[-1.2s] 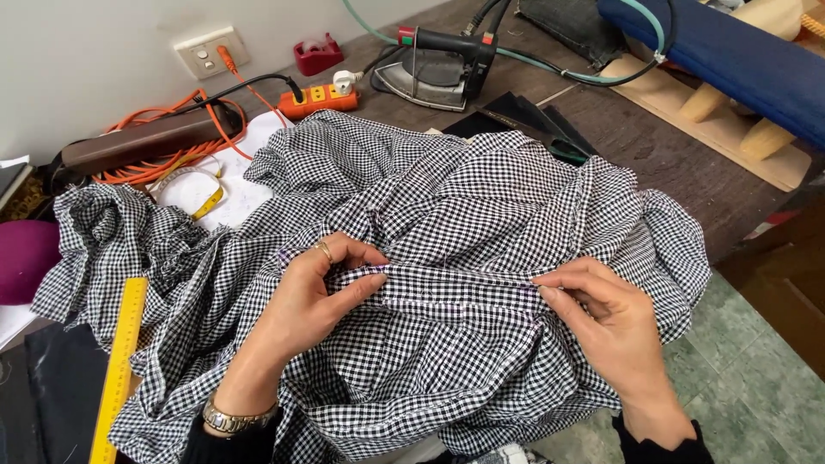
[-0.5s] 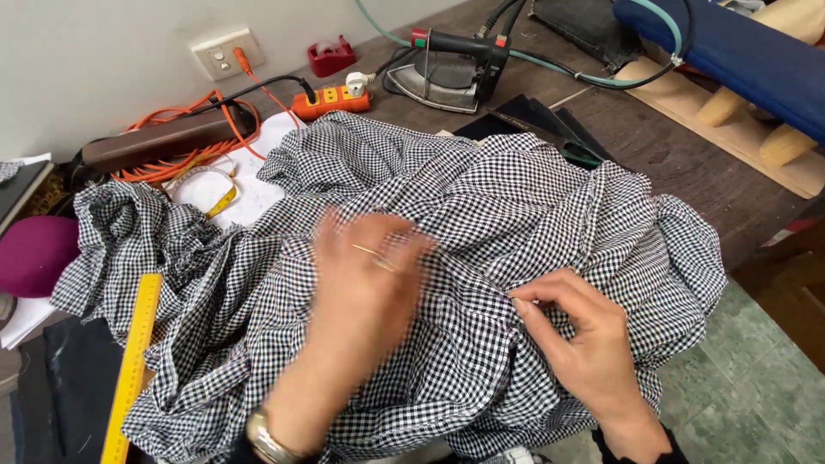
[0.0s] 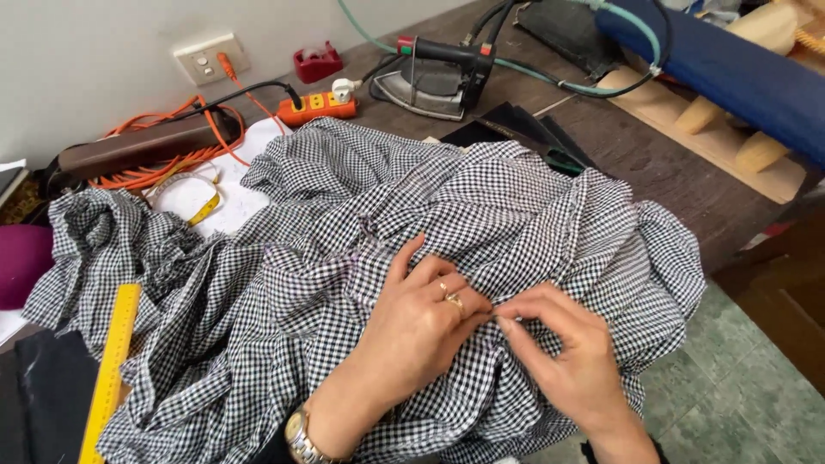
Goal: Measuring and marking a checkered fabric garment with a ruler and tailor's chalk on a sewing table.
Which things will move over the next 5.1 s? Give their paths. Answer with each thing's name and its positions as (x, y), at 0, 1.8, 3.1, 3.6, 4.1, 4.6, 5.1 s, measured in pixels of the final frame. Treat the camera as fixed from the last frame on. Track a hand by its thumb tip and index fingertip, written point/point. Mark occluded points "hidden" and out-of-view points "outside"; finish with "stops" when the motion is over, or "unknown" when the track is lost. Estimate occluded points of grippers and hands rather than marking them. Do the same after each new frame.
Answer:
black-and-white checkered garment: (400, 290) hidden hidden hidden (173, 344) (264, 313) (324, 318)
purple tailor's chalk: hidden hidden outside outside outside (376, 319) (365, 371)

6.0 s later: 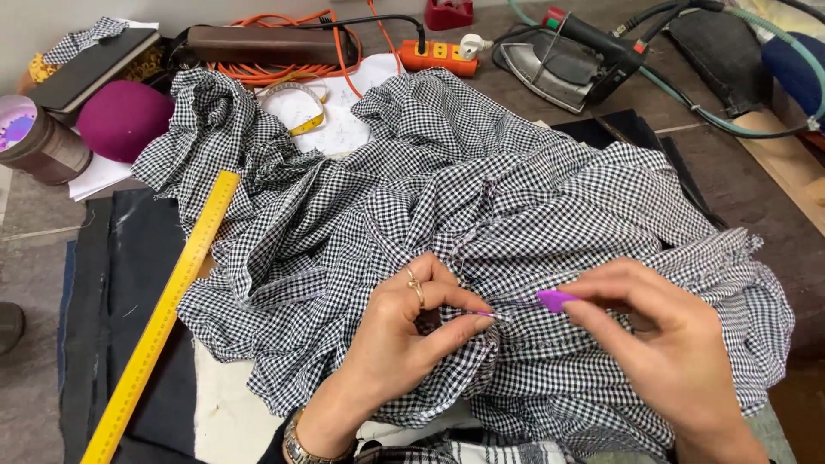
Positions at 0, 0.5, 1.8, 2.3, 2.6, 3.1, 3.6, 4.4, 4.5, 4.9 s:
purple tailor's chalk: (556, 300) (533, 301) (532, 296) (591, 220) (462, 217) (478, 224) (513, 258) (510, 269) (510, 268) (518, 265)
left hand: (488, 320)/(490, 309) (484, 368)/(485, 305) (491, 346)/(476, 257) (305, 304)/(382, 292) (345, 319)/(364, 261) (449, 317)/(460, 272) (482, 286)/(462, 283) (490, 316)/(482, 286) (483, 322)/(496, 304) (465, 293)/(477, 286)
right hand: (563, 316)/(558, 296) (539, 306)/(529, 296) (542, 297)/(531, 291) (605, 213)/(600, 205) (470, 219)/(467, 215) (485, 226)/(482, 223) (522, 264)/(516, 256) (520, 273)/(515, 267) (520, 271)/(514, 264) (528, 270)/(521, 263)

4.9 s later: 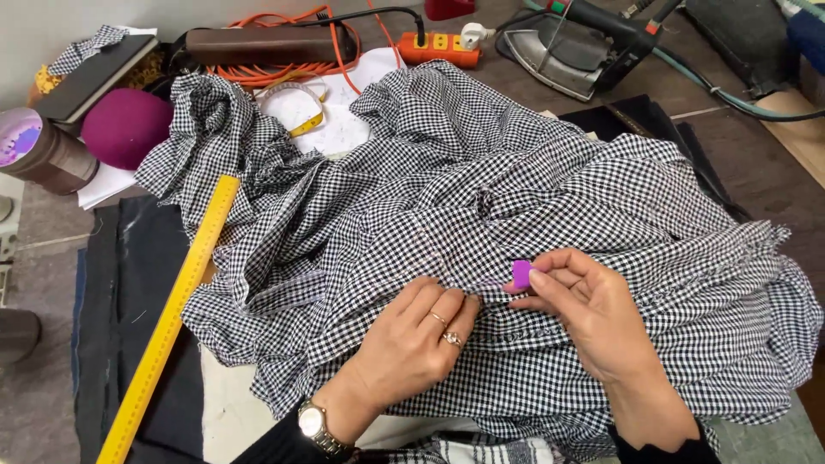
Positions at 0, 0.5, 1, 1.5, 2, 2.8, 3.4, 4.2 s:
black-and-white checkered garment: (458, 245) (463, 246) (465, 242) (464, 241) (476, 240) stops
purple tailor's chalk: (522, 273) (536, 296) (537, 291) (522, 268) (527, 265) (545, 268) (551, 268) (556, 267)
yellow ruler: (166, 321) (166, 321) (166, 321) (166, 321) (177, 310) (355, 327) (412, 332) (423, 332)
left hand: (464, 306)/(476, 299) (505, 350)/(508, 343) (462, 228)/(449, 230) (452, 223)/(451, 185) (203, 289)/(176, 285) (312, 382)/(314, 327) (376, 367)/(386, 321) (386, 364)/(393, 319)
right hand: (533, 279)/(526, 270) (544, 302)/(539, 297) (547, 295)/(541, 288) (531, 267)/(531, 258) (542, 270)/(536, 269) (556, 274)/(551, 268) (561, 275)/(557, 270) (565, 277)/(562, 268)

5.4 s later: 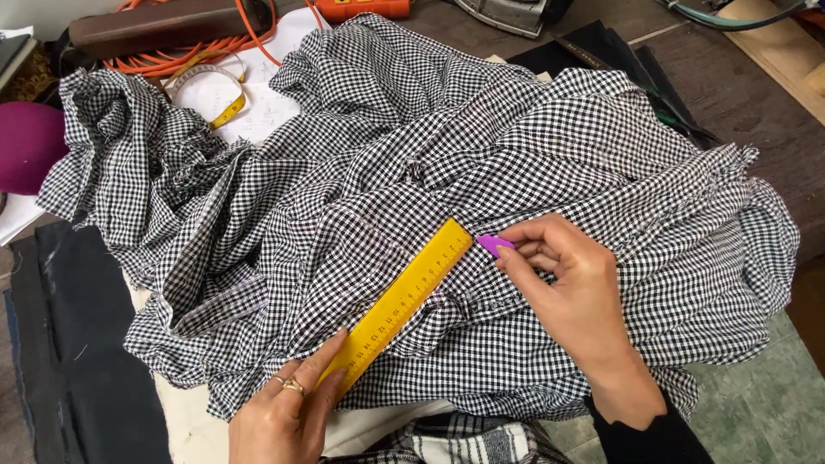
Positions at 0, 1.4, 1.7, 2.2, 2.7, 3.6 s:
yellow ruler: (366, 338) (367, 338) (367, 338) (368, 337) (359, 336) (222, 330)
left hand: (338, 378)/(334, 332) (340, 377)/(337, 334) (340, 379)/(337, 335) (341, 381)/(338, 337) (324, 381)/(322, 343) (217, 401)/(203, 359)
right hand: (494, 258)/(498, 240) (492, 246)/(497, 245) (490, 246)/(497, 244) (490, 247)/(494, 246) (486, 247)/(488, 242) (497, 267)/(507, 258)

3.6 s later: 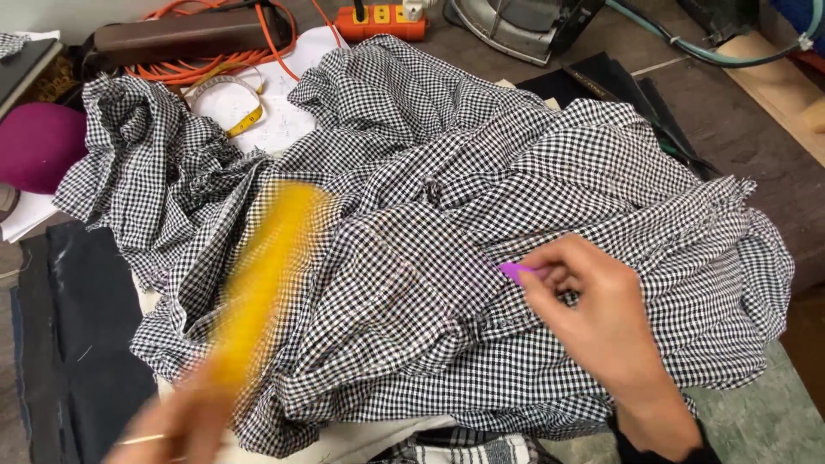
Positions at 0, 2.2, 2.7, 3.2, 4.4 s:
black-and-white checkered garment: (432, 238) (464, 259) (387, 231) (387, 231) (781, 188)
purple tailor's chalk: (514, 272) hidden hidden (694, 381) outside
yellow ruler: (245, 333) (130, 335) hidden hidden hidden
left hand: (231, 404)/(219, 361) (646, 230)/(635, 212) unknown

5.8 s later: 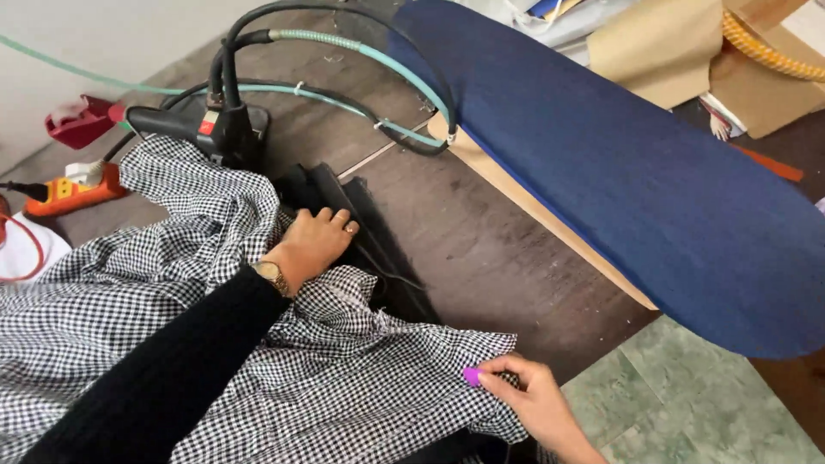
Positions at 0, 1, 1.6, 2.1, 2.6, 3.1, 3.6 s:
black-and-white checkered garment: (245, 342) (270, 323) (311, 303) (307, 280) (299, 288) (309, 291) (306, 294)
purple tailor's chalk: (472, 376) (478, 364) (481, 368) (498, 343) (492, 348) (478, 354) (492, 354)
green-handled scissors: (355, 242) (429, 176) stops
left hand: (333, 240)/(353, 221) (397, 345)/(421, 296) (414, 225)/(410, 236) (447, 226)/(442, 243) (454, 239)/(466, 225) (472, 338)/(466, 275) (485, 341)/(475, 286)
right hand: (479, 375)/(474, 375) (483, 364)/(480, 363) (491, 370)/(486, 368) (504, 345)/(500, 340) (501, 349)/(499, 351) (489, 357)/(487, 358) (501, 357)/(497, 359)

